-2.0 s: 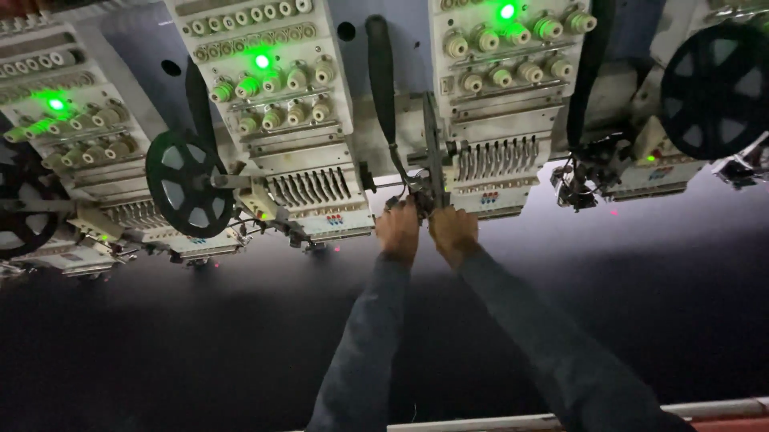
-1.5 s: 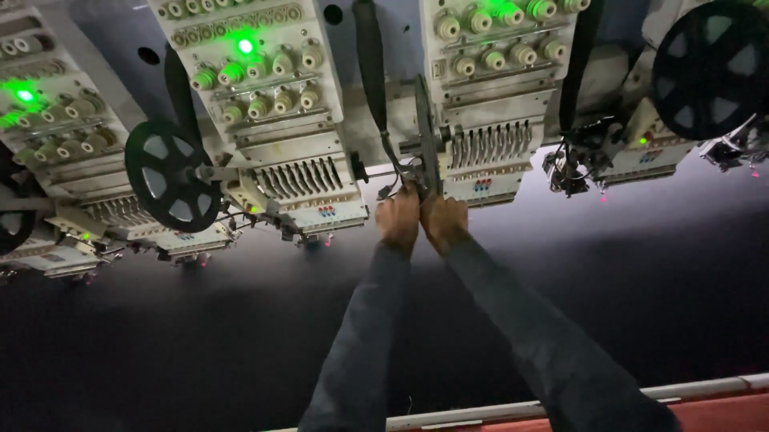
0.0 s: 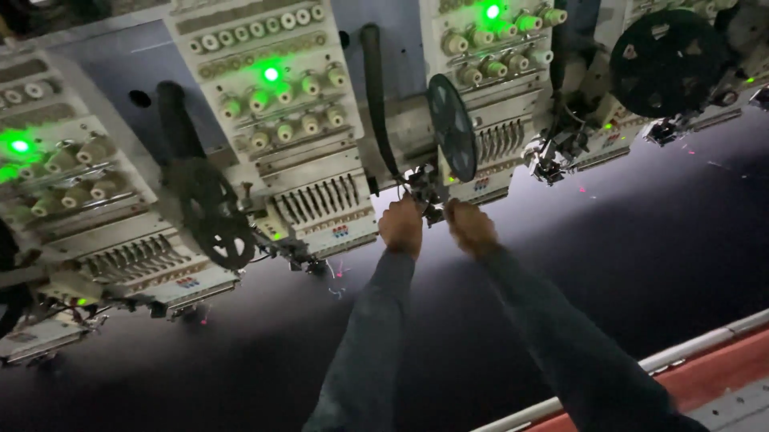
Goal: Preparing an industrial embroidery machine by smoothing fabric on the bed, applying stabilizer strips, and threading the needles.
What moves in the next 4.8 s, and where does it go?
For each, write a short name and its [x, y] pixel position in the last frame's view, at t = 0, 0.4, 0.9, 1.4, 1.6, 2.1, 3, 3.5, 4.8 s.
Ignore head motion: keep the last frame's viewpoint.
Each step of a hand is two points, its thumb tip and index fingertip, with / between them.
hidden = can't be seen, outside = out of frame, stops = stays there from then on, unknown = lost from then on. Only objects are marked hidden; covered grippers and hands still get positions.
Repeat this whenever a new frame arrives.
left hand: [413, 207]/[410, 211] [421, 206]/[418, 204] [420, 215]/[416, 201] [414, 251]/[405, 249] [420, 250]/[410, 246] [427, 264]/[419, 266] outside outside outside
right hand: [445, 208]/[448, 216] [438, 221]/[445, 215] [451, 208]/[454, 214] [465, 208]/[467, 214] [444, 214]/[449, 216] [442, 218]/[449, 225] outside outside outside

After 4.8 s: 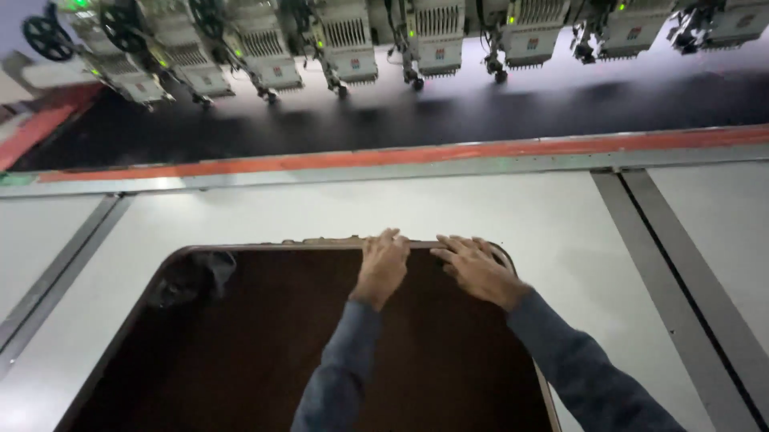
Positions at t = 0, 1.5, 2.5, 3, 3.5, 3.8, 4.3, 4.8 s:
left hand: [407, 250]/[408, 240] [516, 250]/[508, 233] [543, 251]/[519, 228] [538, 235]/[517, 217] [522, 199]/[508, 181] [517, 185]/[502, 172] [427, 128]/[426, 126] [378, 103]/[380, 102]
right hand: [446, 270]/[435, 252] [543, 260]/[542, 239] [564, 238]/[559, 218] [566, 223]/[558, 203] [544, 212]/[539, 191] [539, 197]/[538, 179] [488, 130]/[481, 127] [399, 118]/[408, 117]

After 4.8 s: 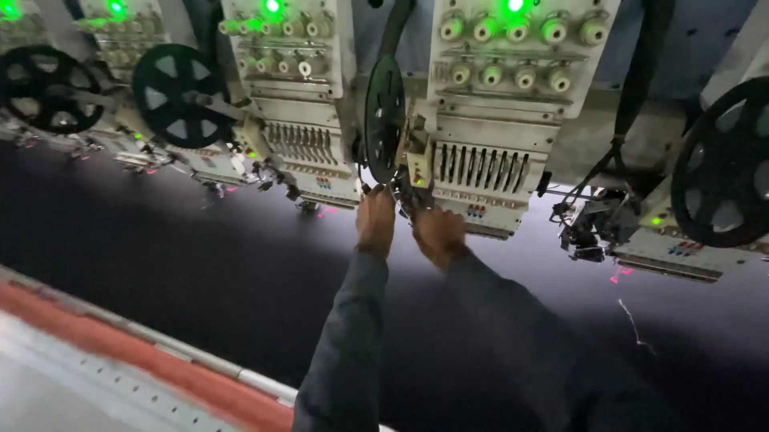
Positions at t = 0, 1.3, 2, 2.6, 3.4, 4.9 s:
left hand: [388, 196]/[392, 192] [411, 219]/[411, 219] [578, 233]/[580, 224] [594, 236]/[602, 224] [644, 287]/[638, 273] [635, 248]/[622, 250]
right hand: [415, 228]/[430, 227] [431, 232]/[433, 237] [631, 261]/[633, 261] [623, 259]/[623, 260] [695, 295]/[694, 309] [698, 297]/[707, 284]

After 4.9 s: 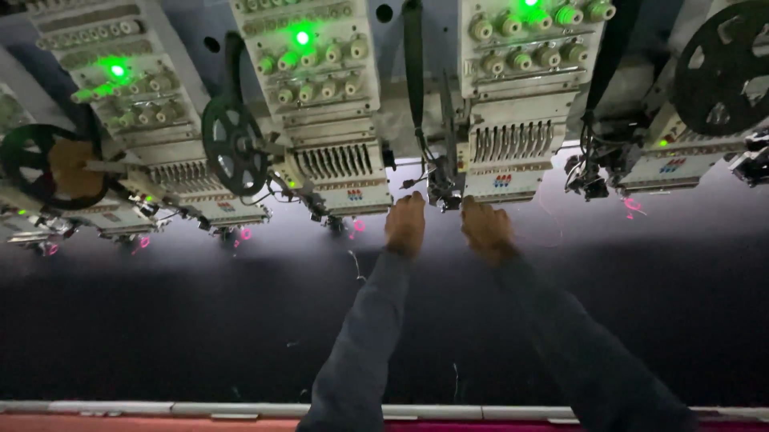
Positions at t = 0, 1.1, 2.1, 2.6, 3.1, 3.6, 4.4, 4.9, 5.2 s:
loose pink thread: [555, 234] [555, 234] [555, 234] [549, 232] [546, 233] [542, 235] stops
left hand: [422, 203]/[418, 207] [439, 195]/[439, 187] [478, 220]/[475, 219] [483, 213]/[476, 215] [480, 220]/[476, 217] [487, 213]/[488, 208] [579, 220]/[578, 222] [624, 178]/[621, 178] [618, 176]/[610, 170]
right hand: [463, 228]/[467, 216] [467, 204]/[470, 205] [525, 254]/[530, 256] [529, 251]/[533, 254] [531, 252]/[536, 253] [508, 228]/[506, 229] [562, 281]/[559, 277] [669, 198]/[669, 193] [645, 174]/[651, 179]

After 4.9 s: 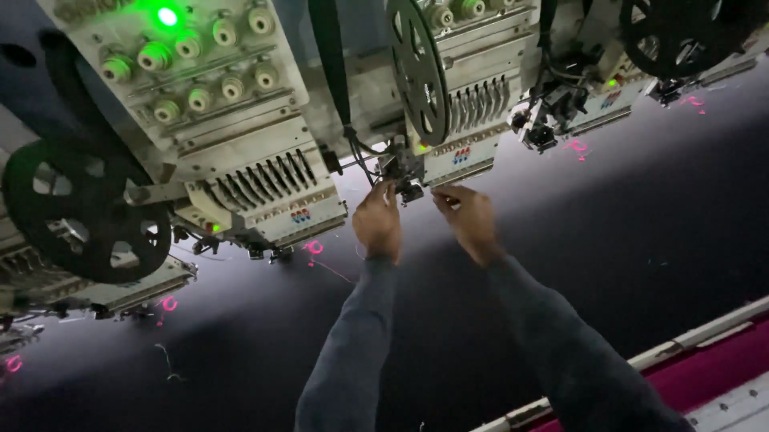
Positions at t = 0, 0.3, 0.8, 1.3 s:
left hand: [389, 188]/[389, 188] [388, 185]/[380, 180] [385, 187]/[377, 179] [394, 207]/[388, 204]
right hand: [432, 199]/[433, 194] [402, 182]/[413, 184] [406, 185]/[411, 189] [409, 186]/[418, 193]

